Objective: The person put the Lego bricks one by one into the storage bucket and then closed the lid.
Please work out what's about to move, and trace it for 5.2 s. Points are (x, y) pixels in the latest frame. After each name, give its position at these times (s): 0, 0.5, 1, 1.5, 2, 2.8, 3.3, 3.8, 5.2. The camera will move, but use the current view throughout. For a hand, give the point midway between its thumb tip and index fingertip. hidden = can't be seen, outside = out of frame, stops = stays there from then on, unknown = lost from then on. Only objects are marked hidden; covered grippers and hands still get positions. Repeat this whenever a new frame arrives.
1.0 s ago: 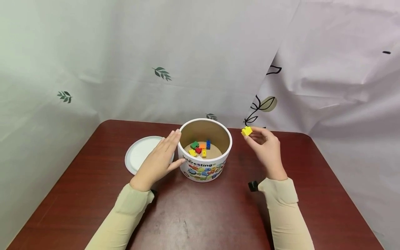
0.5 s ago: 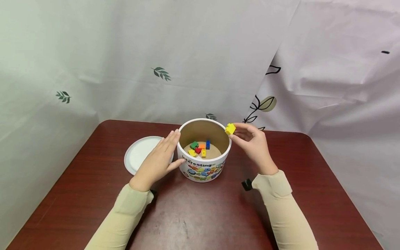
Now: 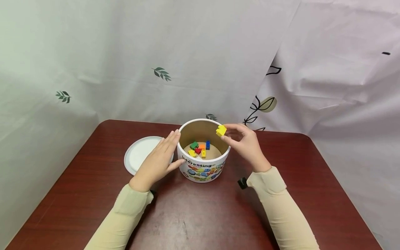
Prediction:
yellow Lego brick: (221, 131) (216, 130) (213, 156) stops
round white bucket lid: (147, 155) (147, 155) (147, 155) (147, 155) (147, 155) (149, 156) (150, 157) (147, 158) (136, 149)
right hand: (220, 133) (215, 129) (219, 128) (221, 139) (195, 169) (159, 177) (163, 169) (160, 167) (156, 164)

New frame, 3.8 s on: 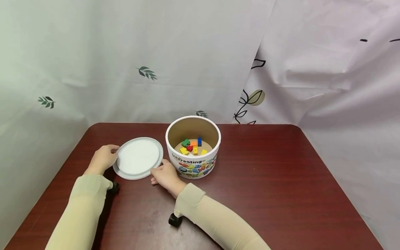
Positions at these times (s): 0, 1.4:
round white bucket lid: (138, 158) (124, 150)
left hand: (110, 152) (97, 134)

